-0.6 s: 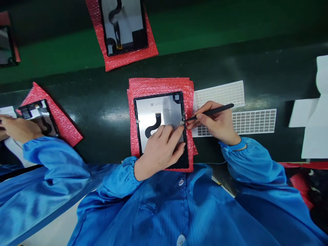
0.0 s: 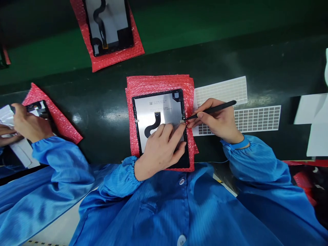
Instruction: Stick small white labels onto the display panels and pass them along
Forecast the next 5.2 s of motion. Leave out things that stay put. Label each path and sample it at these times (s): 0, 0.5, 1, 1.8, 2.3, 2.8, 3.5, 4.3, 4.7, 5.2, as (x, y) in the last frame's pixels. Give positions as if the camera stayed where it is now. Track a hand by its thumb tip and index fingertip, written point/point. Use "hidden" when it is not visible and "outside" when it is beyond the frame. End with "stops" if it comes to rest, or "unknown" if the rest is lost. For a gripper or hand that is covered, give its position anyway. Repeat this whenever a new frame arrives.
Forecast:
black tweezers: (212, 110) (213, 108) (229, 100) (232, 96) (244, 87) (238, 87) (241, 89) (242, 93) (221, 80) (220, 79)
display panel on pink bubble wrap: (160, 129) (160, 129) (160, 129) (161, 133) outside outside stops
display panel on pink bubble wrap: (108, 22) (108, 22) (108, 22) (108, 22) (108, 22) (28, 13) outside (160, 131) (161, 131) (162, 127)
left hand: (184, 142)/(184, 124) (184, 142)/(184, 123) (154, 134)/(150, 131) (144, 123)/(130, 102) outside (46, 24)/(43, 28) outside (145, 145)/(138, 112) (140, 129)/(142, 113) (142, 128)/(142, 115)
right hand: (194, 113)/(197, 113) (196, 111)/(198, 111) (212, 96)/(214, 100) (220, 93)/(221, 96) (233, 83)/(234, 86) (229, 83)/(228, 86) (233, 85)/(231, 86) (222, 90)/(223, 90) (206, 86)/(210, 82) (207, 83)/(210, 81)

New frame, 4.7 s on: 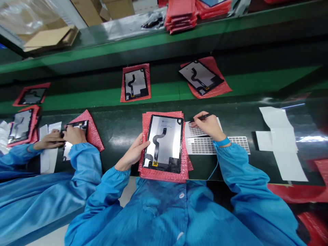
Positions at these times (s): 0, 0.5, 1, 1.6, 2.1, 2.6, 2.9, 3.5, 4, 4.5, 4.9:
black tweezers: (201, 118) (201, 117) (204, 116) (171, 123) (158, 127) (158, 127) (158, 127) (166, 124) (208, 137) stops
left hand: (151, 141)/(152, 132) (152, 141)/(152, 134) (151, 138)/(145, 124) (149, 125)/(152, 117) (148, 131)/(150, 117) (147, 131)/(150, 116) (149, 132)/(151, 117) (152, 132)/(152, 118) (152, 133)/(153, 118) (153, 133)/(153, 118) (153, 131)/(150, 116)
right hand: (193, 121)/(195, 119) (194, 119)/(195, 118) (194, 119)/(196, 118) (161, 122)/(166, 124) (151, 127)/(154, 128) (150, 127)/(154, 128) (150, 128)/(154, 128) (157, 123)/(161, 125) (197, 137)/(201, 137) (196, 141)/(199, 140) (198, 139)/(201, 140)

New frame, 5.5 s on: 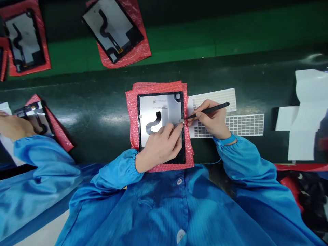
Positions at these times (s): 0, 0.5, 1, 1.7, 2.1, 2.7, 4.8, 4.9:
black tweezers: (208, 111) (207, 110) (208, 110) (207, 110) (207, 110) (217, 106) (234, 91) (235, 91)
display panel on pink bubble wrap: (112, 28) (112, 28) (112, 28) (112, 28) (112, 28) (112, 28) outside outside
left hand: (179, 137)/(182, 124) (179, 137)/(182, 123) (179, 137)/(182, 123) (179, 137)/(182, 123) (178, 137)/(183, 122) (164, 135)/(164, 123) outside unknown
right hand: (193, 113)/(196, 113) (192, 114)/(194, 113) (193, 113)/(195, 113) (192, 114)/(195, 113) (192, 112)/(194, 113) (205, 104)/(205, 107) (224, 86)/(226, 88) (224, 87)/(226, 89)

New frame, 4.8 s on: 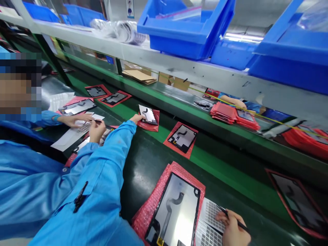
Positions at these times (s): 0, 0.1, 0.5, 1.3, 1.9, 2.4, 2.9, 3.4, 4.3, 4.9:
black tweezers: (233, 219) (234, 220) (232, 220) (231, 222) (232, 221) (233, 225) (222, 245) (221, 243) (222, 224) (214, 210)
display panel on pink bubble wrap: (148, 115) (151, 120) (172, 154) (172, 198) (171, 194) (176, 204) (175, 200) stops
right hand: (226, 210)/(227, 212) (226, 210)/(227, 213) (226, 213)/(225, 213) (223, 210)/(223, 213) (223, 209)/(222, 212) (223, 212)/(224, 213) (206, 238)/(212, 240) (206, 238)/(211, 238) (211, 216)/(213, 220) (202, 202)/(205, 207)

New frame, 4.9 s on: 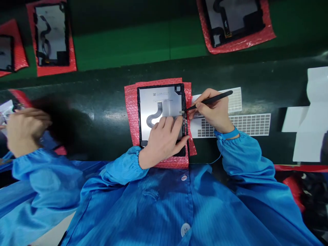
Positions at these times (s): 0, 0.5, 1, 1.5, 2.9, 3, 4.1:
black tweezers: (210, 100) (209, 101) (208, 101) (212, 99) (222, 90) (221, 90) (157, 95)
left hand: (189, 136)/(180, 117) (189, 136)/(181, 116) (189, 136)/(183, 115) (188, 135)/(182, 115) (188, 135)/(184, 112) (189, 136)/(184, 112) (133, 107)/(138, 87)
right hand: (190, 103)/(198, 104) (190, 103)/(197, 104) (189, 104)/(196, 105) (196, 100)/(199, 102) (205, 93)/(211, 92) (204, 93)/(211, 92) (147, 97)/(153, 98)

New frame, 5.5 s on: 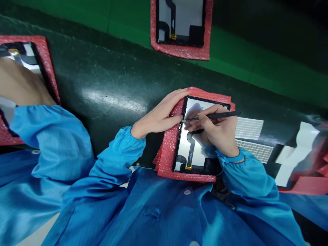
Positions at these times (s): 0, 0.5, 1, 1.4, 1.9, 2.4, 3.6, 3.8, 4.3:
black tweezers: (213, 116) (213, 116) (216, 115) (267, 127) (266, 126) (273, 134) (273, 132) (270, 130) (264, 127)
display panel on pink bubble wrap: (201, 135) (201, 135) (201, 135) (201, 135) (204, 141) (247, 53) (268, 13) stops
display panel on pink bubble wrap: (181, 14) (181, 14) (181, 14) (181, 14) (181, 14) (181, 14) outside hidden (211, 146)
left hand: (182, 116)/(196, 94) (182, 117)/(196, 93) (187, 121)/(196, 94) (178, 115)/(170, 102) (186, 139)/(180, 127) (245, 24)/(236, 8) outside outside (203, 170)/(189, 138)
right hand: (196, 114)/(200, 117) (195, 113)/(201, 116) (195, 114)/(201, 116) (249, 115)/(249, 119) (260, 119)/(261, 122) (266, 126)/(259, 128) (266, 126)/(258, 126) (261, 125)/(256, 126) (255, 122)/(256, 123)

